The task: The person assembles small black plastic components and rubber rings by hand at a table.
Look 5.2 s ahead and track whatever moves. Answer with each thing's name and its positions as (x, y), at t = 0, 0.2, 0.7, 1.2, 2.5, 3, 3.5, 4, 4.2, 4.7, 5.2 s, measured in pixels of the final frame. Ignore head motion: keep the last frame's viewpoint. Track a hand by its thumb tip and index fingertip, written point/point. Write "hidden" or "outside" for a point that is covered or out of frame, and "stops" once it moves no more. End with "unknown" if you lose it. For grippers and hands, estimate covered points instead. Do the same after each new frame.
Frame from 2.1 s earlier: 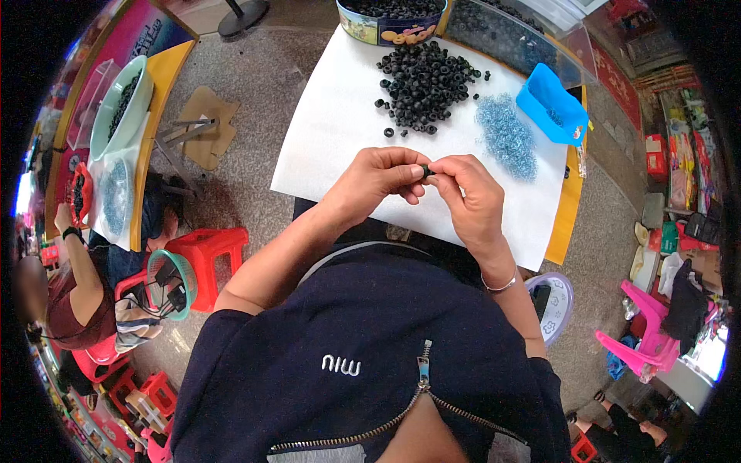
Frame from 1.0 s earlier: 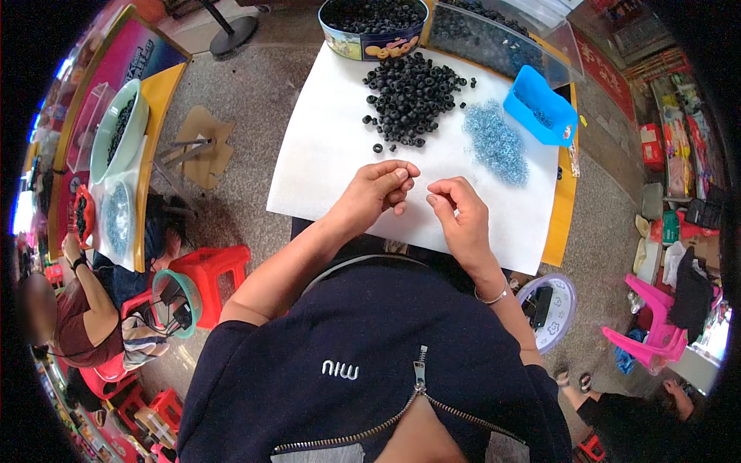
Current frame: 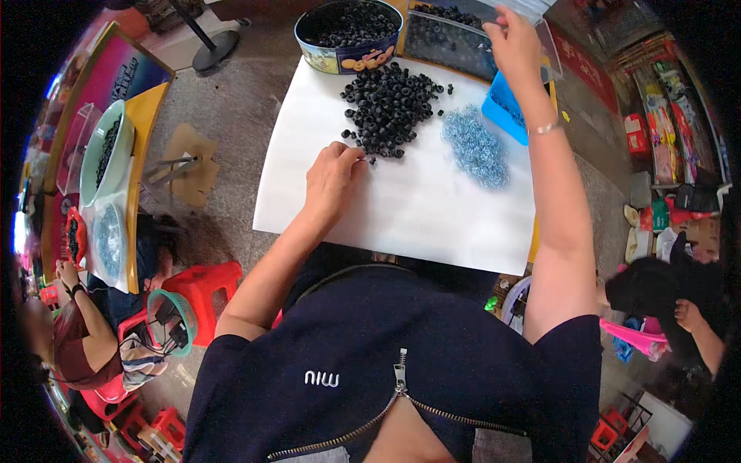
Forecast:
black round plastic cap: (374, 169) (381, 173) (400, 181) (399, 186) (365, 194) (385, 188) (396, 192) (401, 194) (403, 194) (409, 197) hidden
small black plastic plug: (372, 161) (372, 161) (372, 161) (372, 161) hidden hidden hidden hidden hidden (418, 194) hidden
left hand: (361, 165)/(360, 155) (356, 168)/(358, 158) (390, 178)/(403, 171) (390, 182)/(405, 175) (358, 195)/(370, 189) (380, 183)/(388, 178) (388, 186)/(396, 183) (394, 197)/(401, 196) (398, 202)/(405, 201) (400, 191)/(411, 190) (406, 193)/(417, 191)
right hand: (487, 26)/(493, 16) (475, 119)/(476, 115) (459, 188)/(460, 186) (419, 189)/(417, 182) (377, 167)/(376, 158) (398, 186)/(396, 181) (406, 196)/(405, 187) (406, 209)/(403, 200) (409, 211)/(407, 203) (421, 199)/(419, 192) (418, 204)/(417, 193)

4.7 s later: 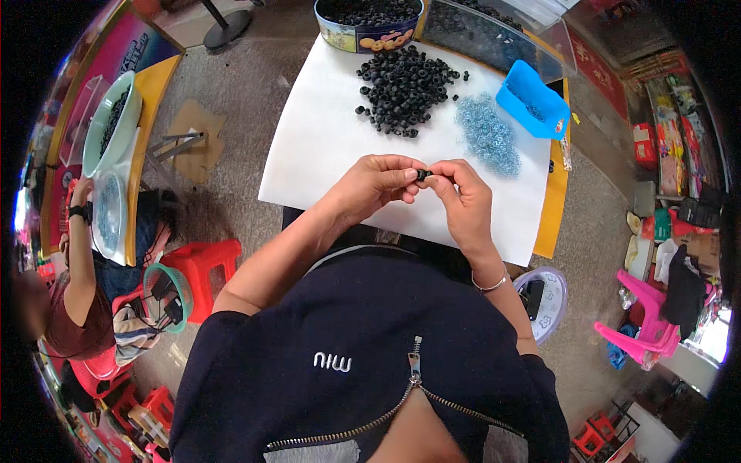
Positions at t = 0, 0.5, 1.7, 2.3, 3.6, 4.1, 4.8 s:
black round plastic cap: (421, 175) hidden (425, 170) (422, 151) (398, 150) (405, 168) (407, 165)
left hand: (412, 170)/(423, 170) (418, 172)/(428, 171) (419, 163)/(427, 151) (414, 153)/(418, 133) (396, 153)/(399, 144) (400, 167)/(400, 162) (405, 165)/(406, 156)
right hand: (432, 179)/(431, 172) (430, 183)/(429, 172) (426, 178)/(426, 159) (431, 153)/(430, 143) (408, 156)/(407, 152) (415, 172)/(416, 168) (416, 163)/(413, 165)

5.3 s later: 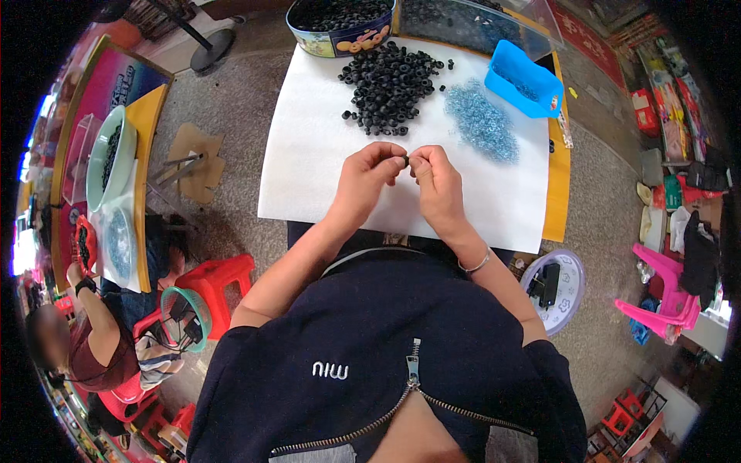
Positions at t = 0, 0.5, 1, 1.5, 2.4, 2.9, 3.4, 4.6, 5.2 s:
black round plastic cap: (405, 161) (394, 157) (383, 154) (399, 163) (388, 161) (382, 160) (385, 161) hidden (390, 161)
left hand: (398, 158)/(402, 155) (398, 161)/(405, 158) (374, 153)/(384, 146) (390, 161)/(401, 157) (409, 161)/(418, 159) (375, 159)/(385, 154) (376, 162)/(387, 156) (399, 177)/(408, 178) (383, 158)/(397, 157)
right hand: (413, 159)/(413, 159) (409, 162)/(415, 165) (411, 160)/(413, 150) (463, 148)/(461, 141) (425, 173)/(418, 156) (437, 161)/(434, 150) (415, 163)/(411, 154) (407, 187)/(403, 176) (415, 182)/(414, 169)

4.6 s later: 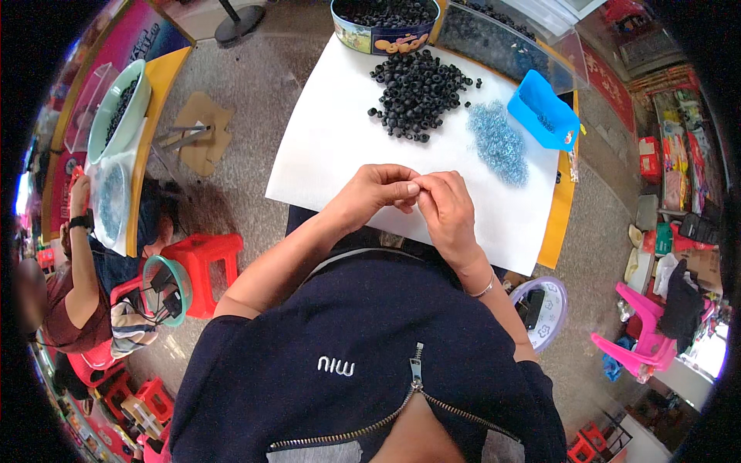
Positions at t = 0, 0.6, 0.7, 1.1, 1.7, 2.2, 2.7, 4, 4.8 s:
black round plastic cap: hidden hidden hidden hidden hidden (419, 149) (410, 153) (396, 164) (407, 162)
left hand: (415, 182)/(422, 184) (402, 161)/(415, 162) (403, 159)/(416, 161) (480, 31)/(482, 22) (423, 101)/(431, 92) (419, 153)/(424, 143) (405, 151)/(413, 146) (389, 162)/(401, 158) (401, 160)/(411, 156)
right hand: (421, 193)/(420, 182) (430, 189)/(431, 177) (431, 187)/(431, 176) (441, 193)/(441, 185) (441, 194)/(441, 189) (468, 173)/(469, 166) (465, 153)/(465, 147) (418, 142)/(419, 134) (419, 166)/(417, 158)

